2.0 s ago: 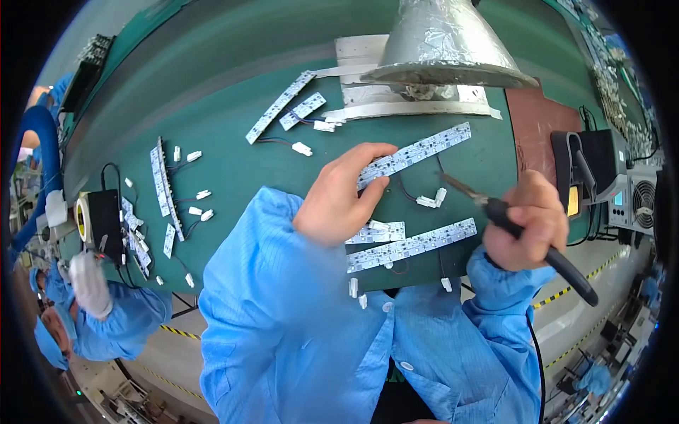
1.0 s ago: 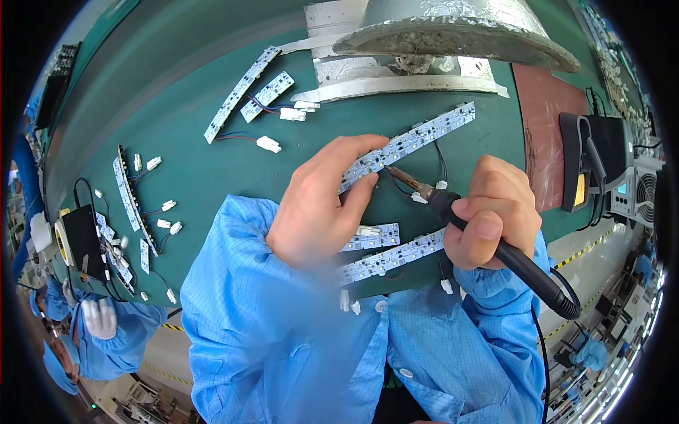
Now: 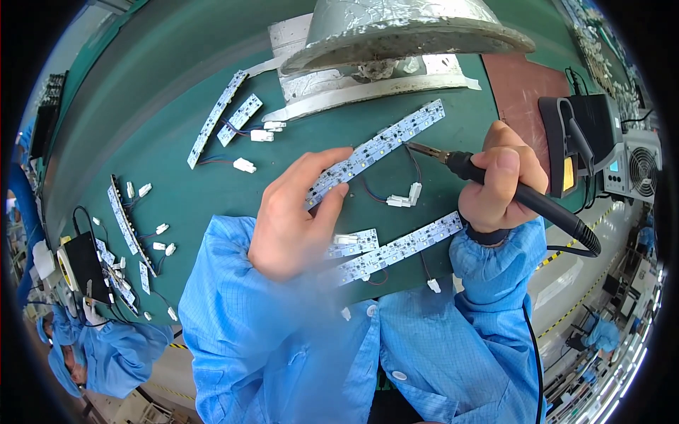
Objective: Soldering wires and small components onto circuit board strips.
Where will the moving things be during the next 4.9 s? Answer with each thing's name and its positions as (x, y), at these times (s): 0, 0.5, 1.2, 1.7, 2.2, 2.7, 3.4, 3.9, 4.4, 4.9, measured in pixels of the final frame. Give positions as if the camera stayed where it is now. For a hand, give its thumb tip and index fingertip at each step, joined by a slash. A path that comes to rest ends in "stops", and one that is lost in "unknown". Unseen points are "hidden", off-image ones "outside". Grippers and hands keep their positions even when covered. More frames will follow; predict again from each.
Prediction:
black-handled soldering iron: (465, 165) (461, 163) (502, 135) (499, 132) (500, 132) (523, 125) (520, 124) stops
long LED circuit strip with wires: (377, 148) (375, 148) (374, 148) (374, 146) (374, 145) (367, 160) (191, 121) (199, 131) (210, 142) (210, 142)
medium LED circuit strip with wires: (214, 117) (214, 117) (214, 117) (214, 117) (214, 117) (214, 117) (214, 117) (232, 85) (183, 76) (198, 85)
short LED circuit board with wires: (240, 119) (240, 119) (240, 119) (240, 119) (240, 119) (240, 119) (240, 119) (240, 119) (256, 108) (258, 102)
left hand: (340, 191)/(346, 158) (337, 193)/(342, 159) (335, 190)/(338, 160) (334, 189)/(336, 159) (334, 188)/(337, 158) (329, 203)/(325, 163) (193, 176)/(185, 156) (239, 86)/(227, 70) (157, 71)/(152, 44) (183, 77)/(164, 20)
right hand: (496, 149)/(489, 163) (487, 144)/(483, 162) (537, 117)/(513, 130) (532, 111)/(508, 119) (537, 112)/(513, 119) (557, 112)/(538, 123) (551, 107)/(530, 119) stops

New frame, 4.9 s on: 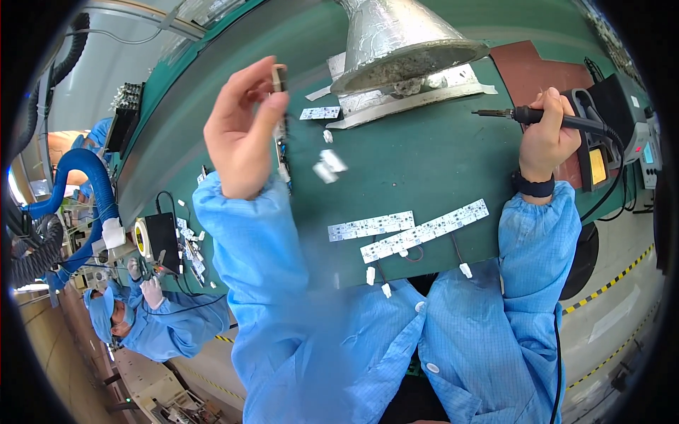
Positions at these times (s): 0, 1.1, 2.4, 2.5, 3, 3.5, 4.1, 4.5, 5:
black-handled soldering iron: (526, 114) (522, 114) (524, 114) (525, 115) (529, 115) (530, 117) (473, 160) (464, 157) (462, 156)
medium LED circuit strip with wires: (280, 101) (272, 123) (275, 132) stops
medium LED circuit strip with wires: (370, 226) (370, 226) (370, 226) (372, 226) (386, 219) (367, 238) (392, 167) stops
left hand: (271, 96)/(255, 61) (271, 113)/(265, 102) (362, 238)/(368, 212) (360, 238)/(366, 212) (364, 237)/(376, 214) (345, 252)/(359, 223) (388, 182)/(383, 162) stops
right hand: (550, 91)/(537, 106) (547, 90)/(533, 104) (548, 90)/(535, 104) (548, 90)/(534, 105) (555, 93)/(539, 107) (556, 95)/(541, 109) (502, 140)/(497, 154) (483, 141)/(485, 154) (480, 142)/(482, 153)

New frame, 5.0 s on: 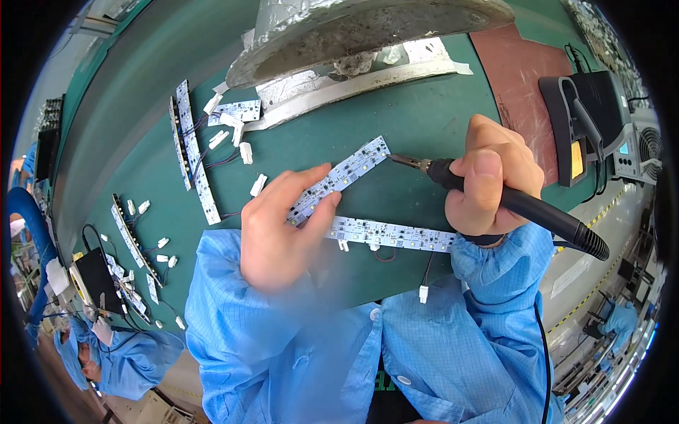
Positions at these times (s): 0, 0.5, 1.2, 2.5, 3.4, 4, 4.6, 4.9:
black-handled soldering iron: (445, 172) (487, 204) (388, 221) (541, 138) (529, 129) (448, 238) (415, 227) (414, 227)
medium LED circuit strip with wires: (339, 178) (340, 181) (340, 179) (200, 251) (166, 153) stops
long LED circuit strip with wires: (390, 234) (390, 234) (390, 234) (390, 234) (362, 243) (377, 160) stops
left hand: (333, 200)/(323, 172) (325, 215)/(326, 170) (323, 213)/(329, 172) (194, 283)/(155, 261) (308, 251)/(312, 215) (338, 209)/(338, 173) (339, 210)/(343, 175) unknown
right hand: (477, 156)/(472, 166) (551, 205)/(510, 200) (410, 228)/(424, 216) (585, 126)/(559, 138) (575, 115)/(550, 125) (492, 245)/(473, 232) (434, 228)/(447, 221) (432, 227)/(443, 219)

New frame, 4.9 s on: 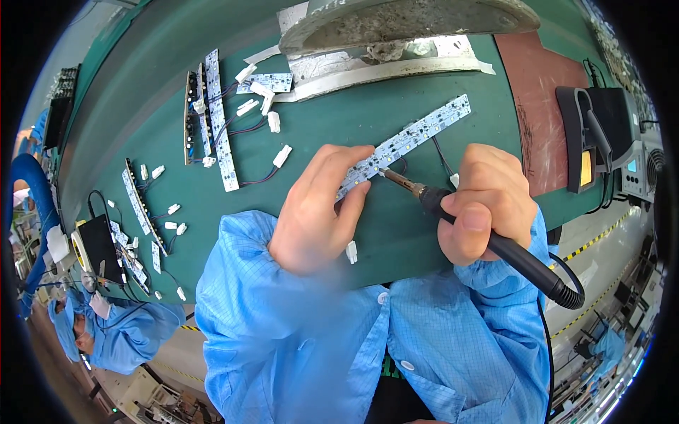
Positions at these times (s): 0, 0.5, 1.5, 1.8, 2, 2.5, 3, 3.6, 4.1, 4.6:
black-handled soldering iron: (437, 202) (491, 166) (488, 158) (532, 133) (528, 130) (525, 127) (526, 127) (525, 126) (554, 127) (541, 120)
long LED circuit strip with wires: (403, 142) (402, 142) (402, 142) (402, 142) (401, 143) (400, 141) (398, 141) (397, 141) (330, 160) (183, 125)
right hand: (455, 202)/(464, 199) (535, 157)/(512, 164) (533, 139)/(513, 154) (571, 116)/(546, 124) (563, 108)/(539, 118) (558, 104)/(535, 116) (560, 104)/(536, 113) (560, 104)/(537, 112) (588, 121)/(569, 122) (574, 105)/(554, 114)

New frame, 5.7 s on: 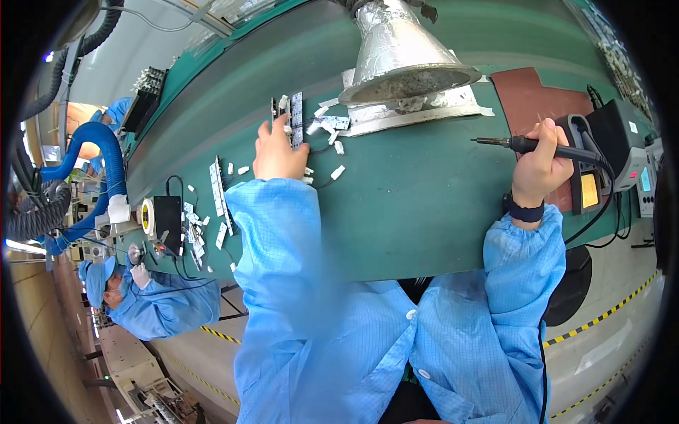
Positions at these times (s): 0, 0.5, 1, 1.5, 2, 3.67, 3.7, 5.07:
black-handled soldering iron: (522, 144) (528, 147) (528, 148) (533, 142) (528, 142) (432, 194) (432, 194) (479, 173)
long LED circuit strip with wires: (298, 134) (278, 100) (321, 33) (319, 27) (319, 27) hidden hidden hidden
medium LED circuit strip with wires: (291, 125) (277, 98) (315, 29) (311, 28) (311, 28) hidden hidden hidden
medium LED circuit strip with wires: (282, 125) (274, 100) (310, 28) (306, 32) (306, 32) hidden hidden hidden
long LED circuit strip with wires: (274, 129) (277, 105) (306, 30) (302, 36) (302, 36) hidden hidden hidden
long LED circuit strip with wires: (223, 195) (223, 195) (223, 195) (223, 195) (226, 191) (423, 168) stops
left hand: (307, 148)/(284, 119) (275, 95)/(272, 93) (308, 33)/(304, 22) (188, 139)/(192, 116) (234, 206)/(221, 205) (394, 193)/(398, 167) stops
right hand: (548, 121)/(534, 138) (557, 125)/(542, 141) (554, 128)/(541, 146) (558, 124)/(544, 137) (553, 122)/(540, 134) (449, 193)/(457, 200) (449, 193)/(456, 199) (505, 158)/(499, 172)

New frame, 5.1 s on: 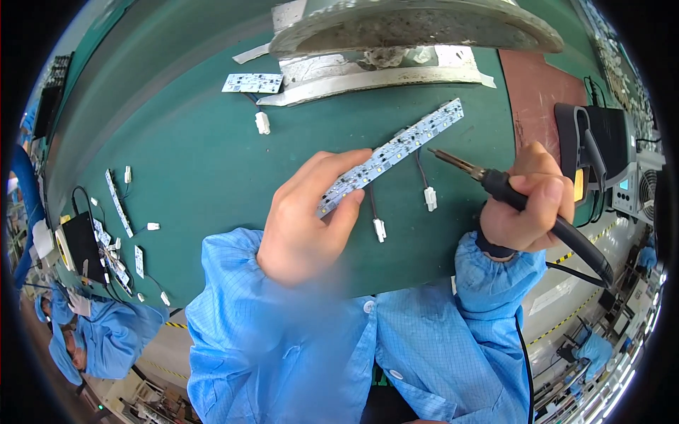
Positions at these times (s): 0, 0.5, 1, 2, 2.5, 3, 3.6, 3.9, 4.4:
black-handled soldering iron: (499, 184) (488, 177) (487, 175) (529, 158) (515, 155) (513, 153) (512, 154) (513, 153) (552, 147)
long LED circuit strip with wires: (393, 153) (389, 152) (389, 153) (373, 156) (371, 156) stops
left hand: (355, 195)/(366, 158) (355, 195)/(362, 156) (354, 195)/(363, 156) (337, 199)/(342, 161) (329, 200)/(336, 161) (327, 200)/(335, 163) (330, 199)/(333, 162) (330, 198)/(333, 162) (323, 202)/(329, 148)
right hand: (547, 181)/(523, 186) (538, 171)/(510, 177) (534, 165)/(513, 176) (575, 147)/(548, 159) (555, 144)/(528, 153) (551, 138)/(526, 142) (549, 136)/(525, 144) (551, 138)/(526, 143) (591, 143)/(570, 148)

